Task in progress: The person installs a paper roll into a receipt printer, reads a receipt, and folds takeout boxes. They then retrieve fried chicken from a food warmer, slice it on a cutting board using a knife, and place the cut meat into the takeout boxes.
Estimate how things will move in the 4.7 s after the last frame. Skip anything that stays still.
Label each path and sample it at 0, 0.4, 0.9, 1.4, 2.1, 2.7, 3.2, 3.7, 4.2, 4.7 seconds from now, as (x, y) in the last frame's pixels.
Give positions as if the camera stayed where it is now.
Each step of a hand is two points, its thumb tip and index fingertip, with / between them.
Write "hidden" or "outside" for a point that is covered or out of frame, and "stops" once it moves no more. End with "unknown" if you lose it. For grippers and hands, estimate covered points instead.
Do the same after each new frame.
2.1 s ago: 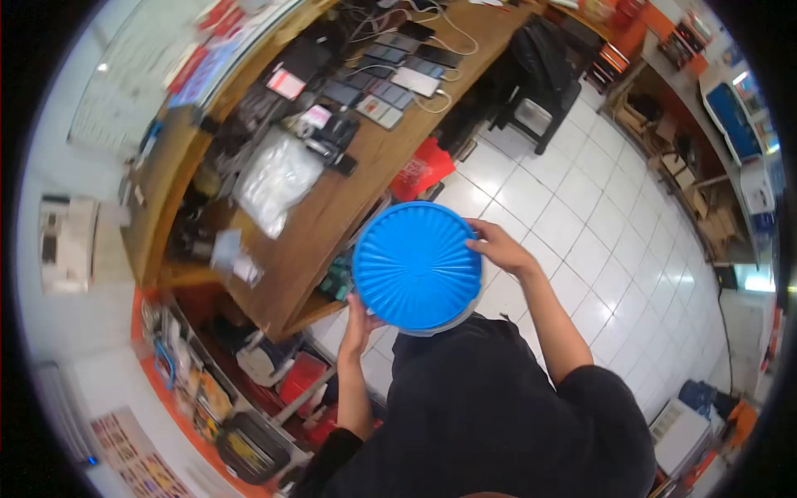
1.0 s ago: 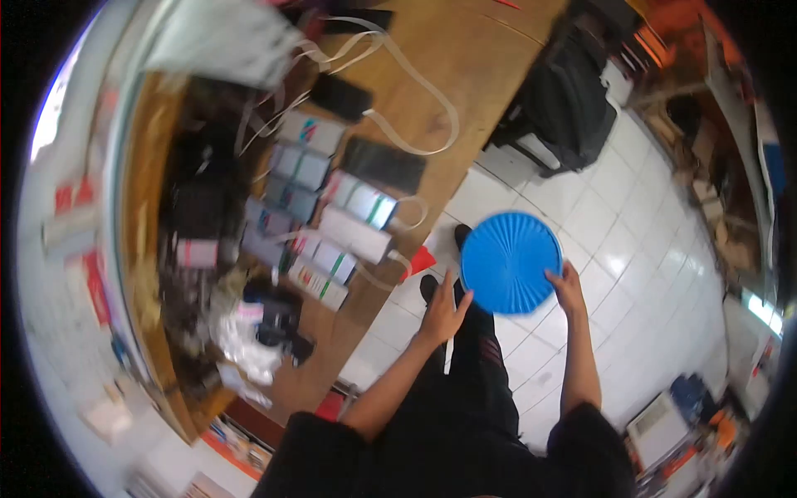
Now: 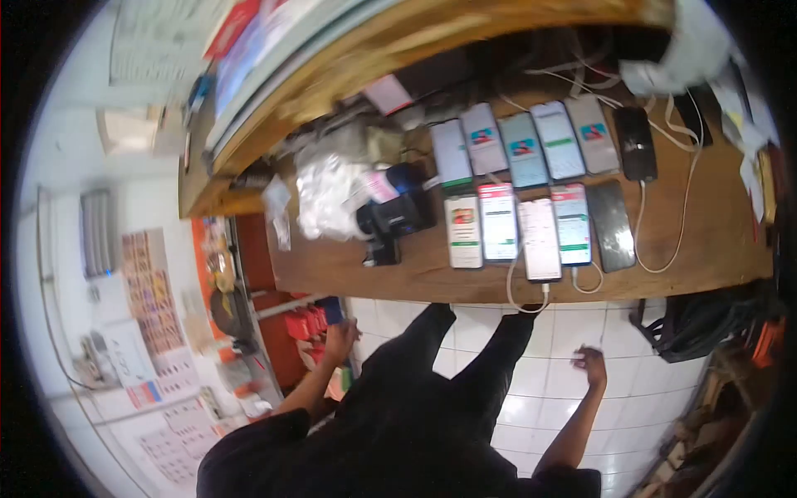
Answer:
long printed receipt: (377, 188) (404, 176) (414, 194) (362, 253) (315, 250) (291, 231) (290, 228) (290, 221) (285, 167) (327, 298)
left hand: (354, 322)/(356, 335) (342, 317)/(345, 309) (312, 300)/(315, 288) (270, 256)/(292, 238) (191, 287)/(178, 244) (167, 267)/(147, 206) (173, 254)/(145, 200) (161, 253)/(136, 198) (175, 242)/(159, 205) (254, 317)/(263, 302)
right hand: (584, 350)/(578, 351) (379, 212)/(378, 189) (383, 227)/(383, 199) (284, 316)/(299, 271) (238, 372)/(239, 326) (233, 377)/(219, 323) (235, 379)/(226, 350) (252, 370)/(244, 347) (261, 346)/(258, 340) (277, 342)/(270, 317)

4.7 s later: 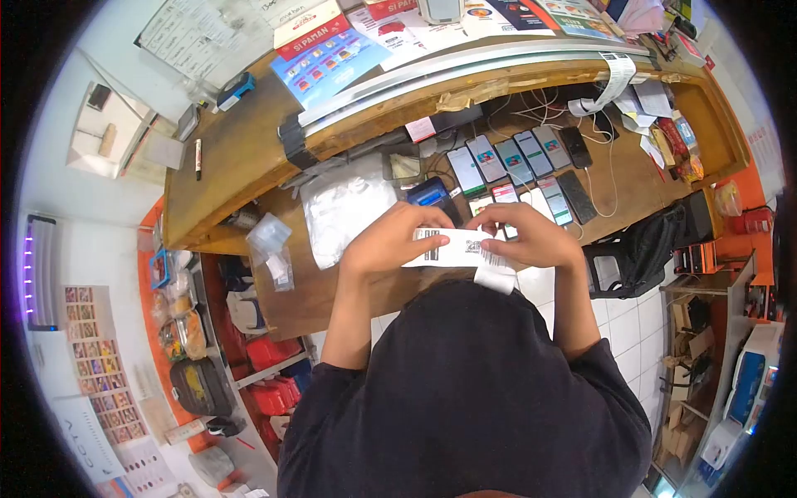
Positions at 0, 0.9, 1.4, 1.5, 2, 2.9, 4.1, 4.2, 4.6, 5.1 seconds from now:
long printed receipt: (458, 249) (450, 253) (398, 161) (405, 158) (393, 119) stops
receipt scrap with pink stripe: hidden hidden (366, 270) (385, 273) hidden hidden (350, 265) (354, 257) (331, 300) (318, 383)
black receipt printer with blue lid: (432, 200) (432, 200) (432, 200) (432, 200) (432, 200) (438, 202) (415, 201) stops
spent paper roll core: hidden hidden hidden hidden hidden hidden (422, 197) (403, 213) (331, 257) (247, 297)
thin black printer roller: hidden hidden hidden hidden hidden hidden hidden hidden (326, 289) (312, 370)
left hand: (449, 241)/(450, 229) (421, 240)/(420, 236) (377, 222)/(383, 224) (400, 222)/(405, 226) (404, 258)/(397, 244) (433, 195)/(425, 179) (358, 250)/(358, 246) (364, 243)/(363, 236) (327, 279)/(331, 277) (309, 372)/(312, 371)
right hand: (484, 247)/(475, 228) (439, 240)/(440, 228) (407, 97)/(405, 83) (399, 98)/(394, 89) (396, 101)/(385, 92) (449, 206)/(456, 200) (426, 199)/(421, 192) (405, 217)/(400, 211) (330, 261)/(332, 255) (248, 293)/(246, 291)

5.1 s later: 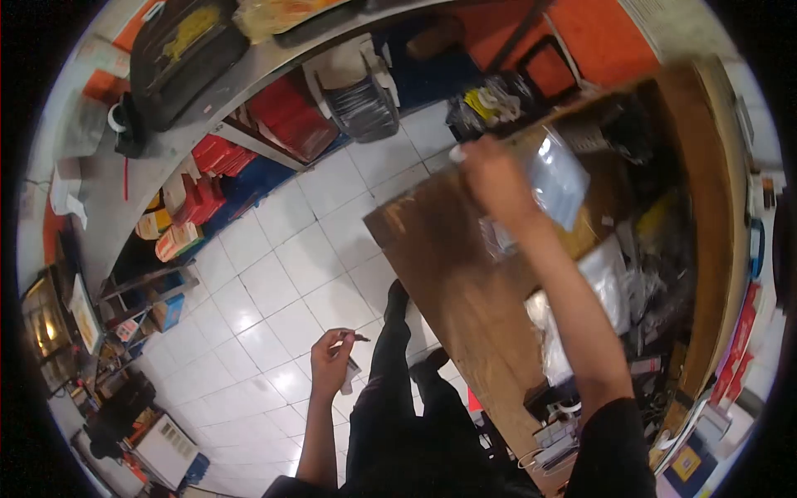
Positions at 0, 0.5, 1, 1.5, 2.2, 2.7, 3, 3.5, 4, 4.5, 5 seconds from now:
receipt scrap with pink stripe: (347, 371) (416, 320) (473, 344) (516, 361) (575, 392) (573, 402) (607, 421) (401, 159) (255, 111) outside hidden
thin black printer roller: (356, 337) (445, 308) (524, 354) (534, 351) stops
white paper roll: hidden hidden hidden hidden (597, 370) (593, 374) (626, 403) (468, 156) (288, 98) outside hidden
left hand: (351, 337)/(353, 335) (431, 308)/(430, 300) (513, 357)/(514, 351) (523, 356)/(532, 345) (597, 378)/(596, 358) (590, 387)/(600, 360) (615, 418)/(635, 393) (456, 186)/(456, 129) (287, 118)/(283, 85) outside unknown
right hand: (473, 163)/(472, 150) (452, 320)/(449, 300) (614, 359)/(618, 352) (647, 320)/(660, 301) (611, 373)/(605, 370) (600, 389)/(600, 375) (625, 418)/(631, 386) (498, 201)/(485, 205) (487, 47)/(498, 38) outside unknown

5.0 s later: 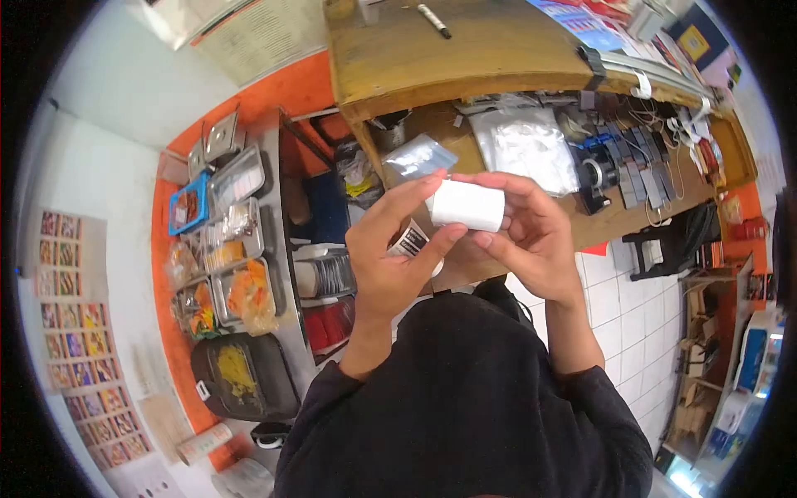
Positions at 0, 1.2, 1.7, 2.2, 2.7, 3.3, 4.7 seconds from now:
receipt scrap with pink stripe: (412, 243) hidden hidden hidden (519, 250) hidden hidden
white paper roll: (468, 205) (568, 270) (573, 267) (573, 259) (566, 234) (595, 200) (603, 154)
left hand: (460, 230)/(437, 183) (546, 266)/(563, 248) (548, 252)/(556, 247) (543, 260)/(572, 243) (543, 231)/(554, 218) (573, 212)/(572, 207) (541, 214)/(534, 204)
right hand: (477, 237)/(482, 169) (570, 277)/(579, 227) (585, 257)/(568, 233) (590, 244)/(563, 230) (573, 259)/(564, 205) (614, 206)/(588, 178) (608, 160)/(604, 151)

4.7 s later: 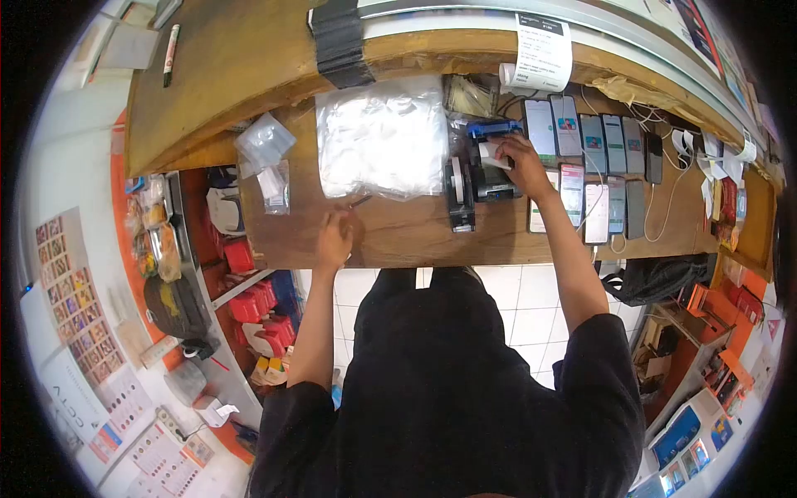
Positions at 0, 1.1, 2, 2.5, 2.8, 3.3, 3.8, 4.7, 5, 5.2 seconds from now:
thin black printer roller: (361, 200) (494, 154) hidden hidden hidden hidden hidden hidden hidden hidden
white paper roll: (494, 153) (508, 141) (508, 141) (508, 141) (508, 141) hidden hidden hidden hidden hidden
left hand: (349, 228)/(345, 214) (495, 156)/(497, 145) (479, 139)/(472, 121) (485, 130)/(472, 121) (485, 133)/(472, 124) (489, 146)/(474, 132) (494, 155)/(486, 141) (492, 146)/(498, 133) (493, 141)/(494, 122) (410, 172)/(404, 164)
right hand: (501, 164)/(497, 150) (512, 154)/(509, 150) (493, 135)/(518, 127) (495, 126)/(513, 120) (499, 147)/(518, 135) (515, 184)/(514, 178) (513, 194)/(514, 189) (528, 196)/(530, 183) (504, 228)/(508, 198) (501, 231)/(509, 196)

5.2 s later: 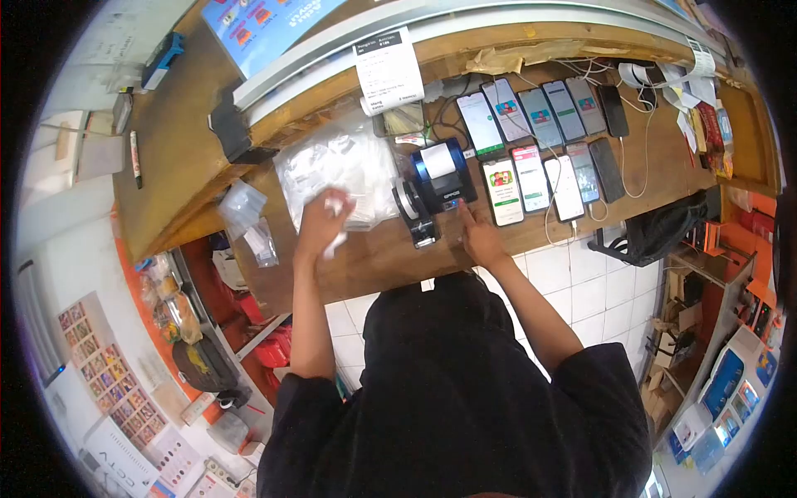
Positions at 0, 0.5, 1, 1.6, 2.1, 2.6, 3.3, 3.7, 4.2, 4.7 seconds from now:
receipt scrap with pink stripe: (334, 243) (355, 361) (349, 341) (348, 335) (350, 348) (346, 356) hidden hidden hidden (336, 385)
short white paper strip: (437, 161) (437, 161) (437, 161) (437, 161) (437, 161) (437, 161) (448, 163) (436, 186) (330, 309) (275, 314)
left hand: (352, 207)/(346, 202) (363, 349)/(358, 346) (351, 330)/(348, 330) (350, 332)/(343, 325) (354, 339)/(350, 329) (352, 337)/(350, 336) (342, 339)/(337, 331) (344, 340)/(340, 337) (329, 348)/(327, 347) (333, 385)/(332, 386)
right hand: (465, 234)/(462, 198) (466, 241)/(464, 200) (466, 226)/(469, 220) (467, 223)/(466, 213) (453, 192)/(457, 172) (454, 187)/(454, 170) (457, 188)/(461, 182) (439, 209)/(442, 197) (321, 297)/(324, 299) (293, 366)/(297, 363)

